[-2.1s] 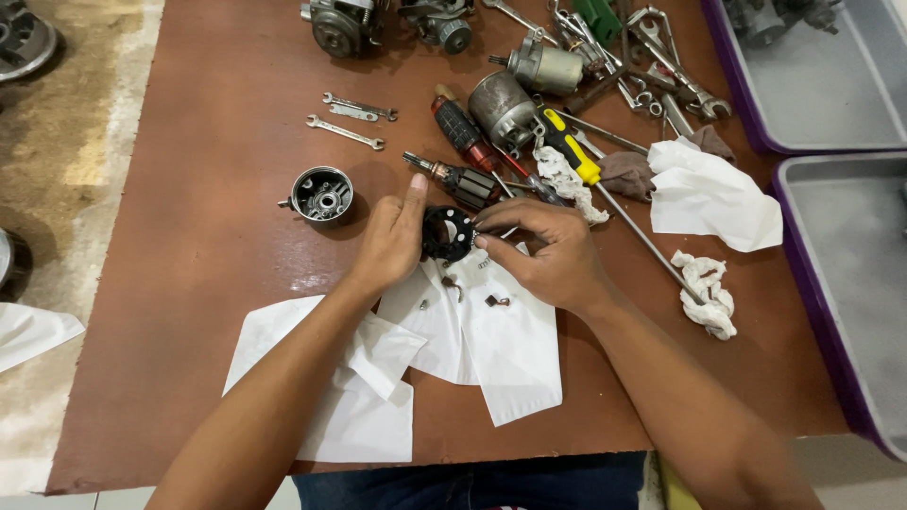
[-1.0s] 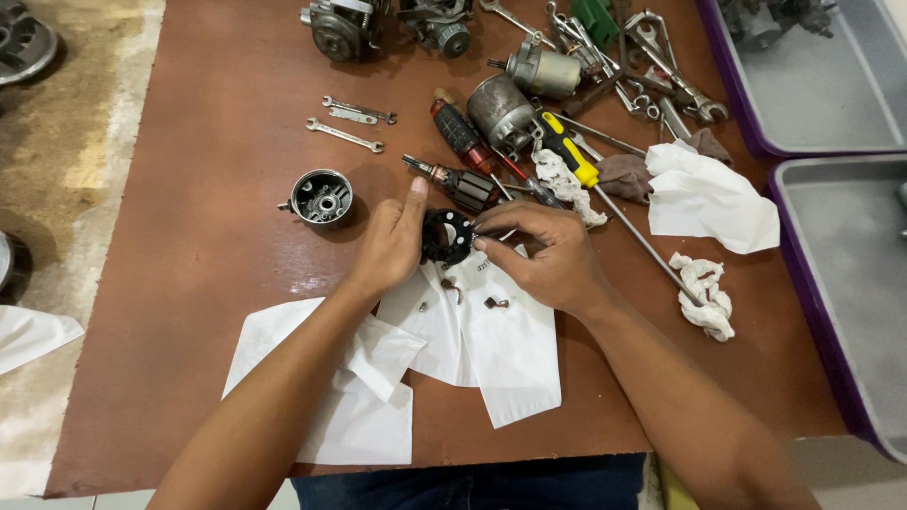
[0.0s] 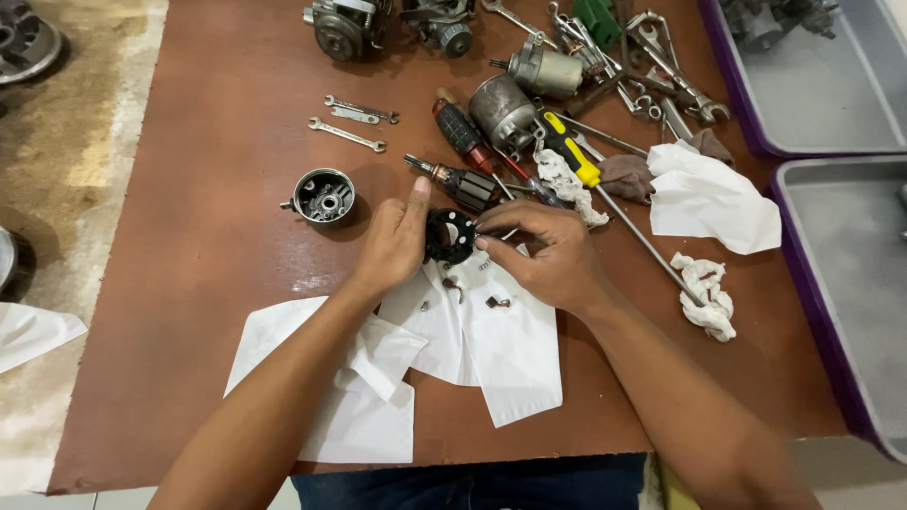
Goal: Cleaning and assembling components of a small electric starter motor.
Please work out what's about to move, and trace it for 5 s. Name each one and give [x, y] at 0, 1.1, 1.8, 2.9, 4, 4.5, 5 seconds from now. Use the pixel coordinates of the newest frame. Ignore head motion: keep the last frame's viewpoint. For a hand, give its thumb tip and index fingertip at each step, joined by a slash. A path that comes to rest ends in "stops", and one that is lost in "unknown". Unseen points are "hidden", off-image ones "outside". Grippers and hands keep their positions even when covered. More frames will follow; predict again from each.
black round brush holder plate: [449, 237] [449, 232] [451, 234] [452, 235] [439, 223] [424, 208] [448, 232]
left hand: [424, 180]/[421, 245] [422, 174]/[414, 238] [423, 177]/[425, 245] [426, 178]/[419, 241] [407, 170]/[419, 229] [397, 162]/[415, 200] [425, 174]/[424, 237]
right hand: [481, 244]/[484, 231] [480, 245]/[482, 230] [479, 244]/[483, 232] [480, 245]/[483, 231] [486, 238]/[486, 225] [486, 219]/[485, 202] [469, 235]/[472, 219]

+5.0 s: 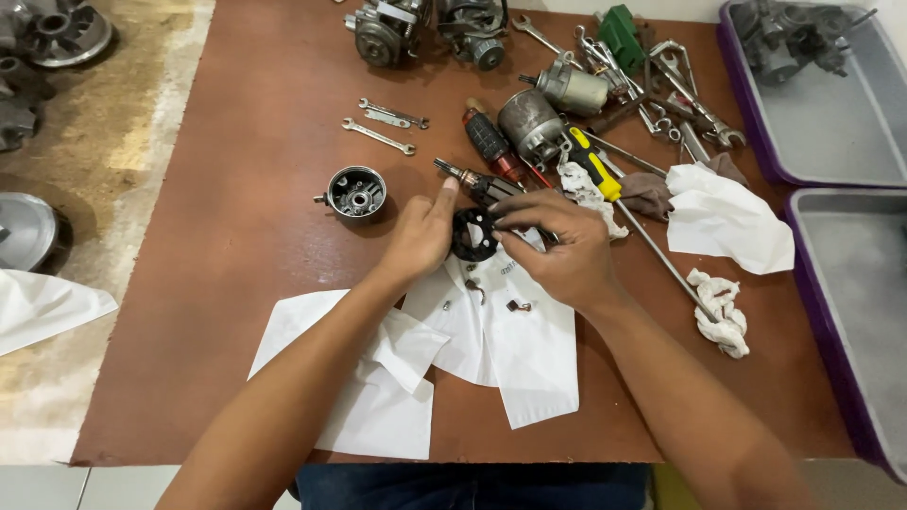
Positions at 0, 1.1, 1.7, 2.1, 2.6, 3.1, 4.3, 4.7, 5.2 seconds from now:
black round brush holder plate: [473, 234] [470, 239] [485, 228] [480, 240] [480, 253] [478, 259] stops
carbon brush with copper lead: [519, 306] [519, 306] [519, 306] [519, 306] [519, 306] [519, 306] [519, 306] [519, 306] [515, 288]
left hand: [452, 178]/[445, 238] [449, 184]/[443, 238] [467, 186]/[468, 244] [479, 226]/[467, 247] [469, 238]/[462, 251] [467, 249]/[454, 269] stops
right hand: [497, 236]/[501, 220] [491, 247]/[495, 230] [505, 226]/[501, 215] [505, 234]/[500, 227] [513, 257]/[515, 243] [489, 269]/[490, 257] [512, 270]/[498, 258] [524, 319]/[515, 290] [523, 303]/[509, 284]

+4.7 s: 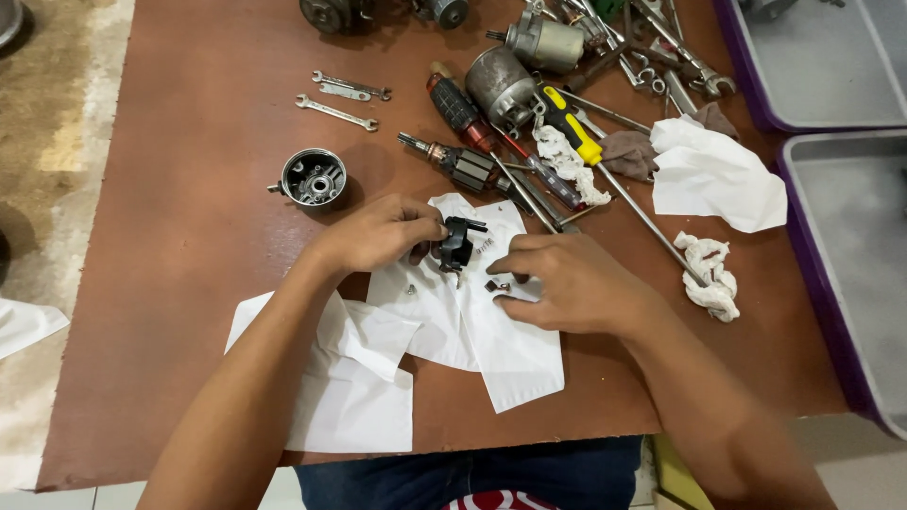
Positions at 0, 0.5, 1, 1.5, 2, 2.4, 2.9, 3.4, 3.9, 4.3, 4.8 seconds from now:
carbon brush with copper lead: [497, 286] [495, 273] [492, 251] [483, 252] hidden hidden hidden hidden hidden hidden hidden
right hand: [506, 304]/[496, 274] [504, 288]/[489, 268] [502, 268]/[498, 251] [488, 264]/[486, 246] [479, 261]/[478, 243] [480, 261]/[480, 245] [486, 255]/[493, 240] [471, 262]/[475, 244] [470, 265]/[471, 253] stops

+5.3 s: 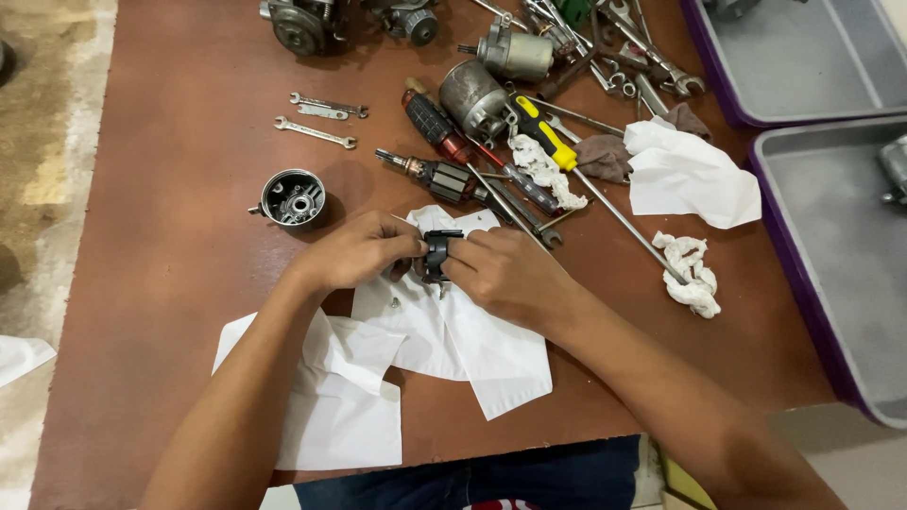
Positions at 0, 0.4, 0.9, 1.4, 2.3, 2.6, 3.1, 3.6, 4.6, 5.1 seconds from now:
black round brush holder plate: [437, 255] [436, 256] [436, 260] [438, 250] [437, 242] [438, 245] [432, 244] [439, 239] [445, 214] [450, 211]
left hand: [422, 247]/[415, 270] [422, 251]/[415, 272] [422, 254]/[411, 274] [423, 250]/[420, 272] [419, 245]/[416, 255] [418, 246]/[413, 260] [415, 235]/[395, 258] [431, 260]/[420, 261] [440, 238]/[444, 221] [436, 239]/[445, 221]
right hand: [458, 270]/[458, 270] [457, 275]/[463, 277] [456, 278]/[461, 278] [456, 266]/[457, 252] [461, 252]/[460, 245] [464, 257]/[460, 246] [446, 269]/[446, 245] [440, 268]/[448, 236] [466, 225]/[460, 213] [466, 227]/[466, 206]

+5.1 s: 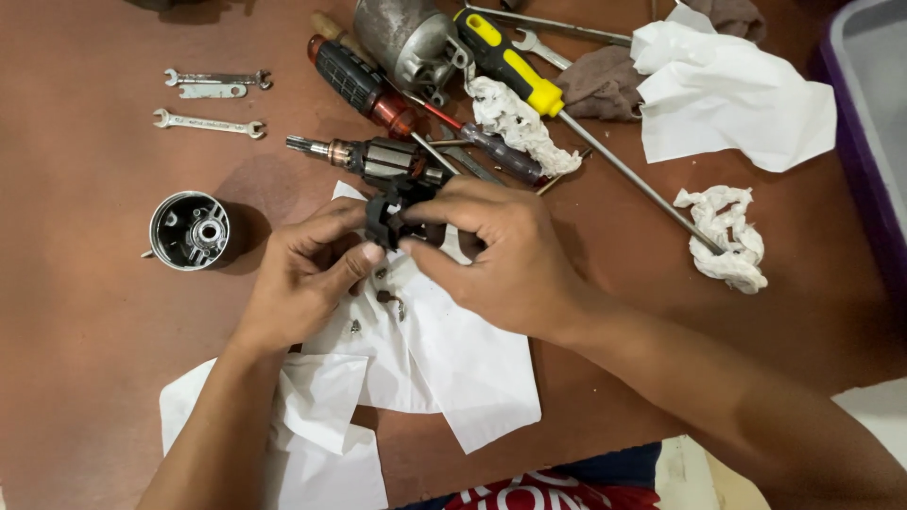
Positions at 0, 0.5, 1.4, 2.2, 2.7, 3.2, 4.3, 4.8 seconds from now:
black round brush holder plate: [390, 218] [391, 212] [388, 213] [393, 224] [399, 228] [397, 232] stops
left hand: [382, 254]/[393, 220] [374, 246]/[389, 221] [373, 248]/[388, 222] [377, 246]/[390, 231] [382, 250]/[393, 246] [377, 245]/[392, 254] [371, 245]/[388, 229] [377, 254]/[393, 240]
right hand: [409, 251]/[405, 217] [403, 253]/[405, 207] [413, 245]/[410, 210] [421, 236]/[416, 219] [419, 232]/[426, 232] [417, 238]/[420, 233] [417, 249]/[419, 229] [413, 258]/[412, 232]

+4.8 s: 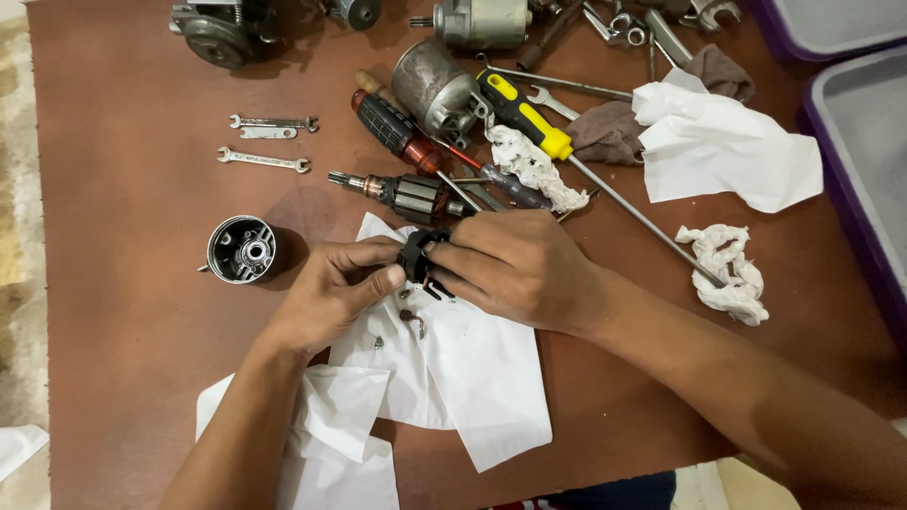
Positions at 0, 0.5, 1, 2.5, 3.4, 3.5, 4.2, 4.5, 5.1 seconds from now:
black round brush holder plate: [419, 261] [418, 261] [421, 265] [403, 250] [409, 251] [409, 252] stops
left hand: [405, 277]/[420, 266] [403, 279]/[418, 264] [404, 286]/[415, 280] [368, 235]/[382, 261] [372, 237]/[387, 263] [372, 238]/[385, 265] [382, 247]/[388, 278] [379, 248]/[389, 275] [379, 250]/[382, 280]
right hand: [437, 277]/[436, 254] [438, 269]/[437, 255] [445, 269]/[436, 259] [418, 247]/[397, 215] [412, 247]/[395, 214] [414, 246]/[398, 216] [419, 256]/[404, 228] [423, 252]/[428, 233] [428, 252]/[418, 244]

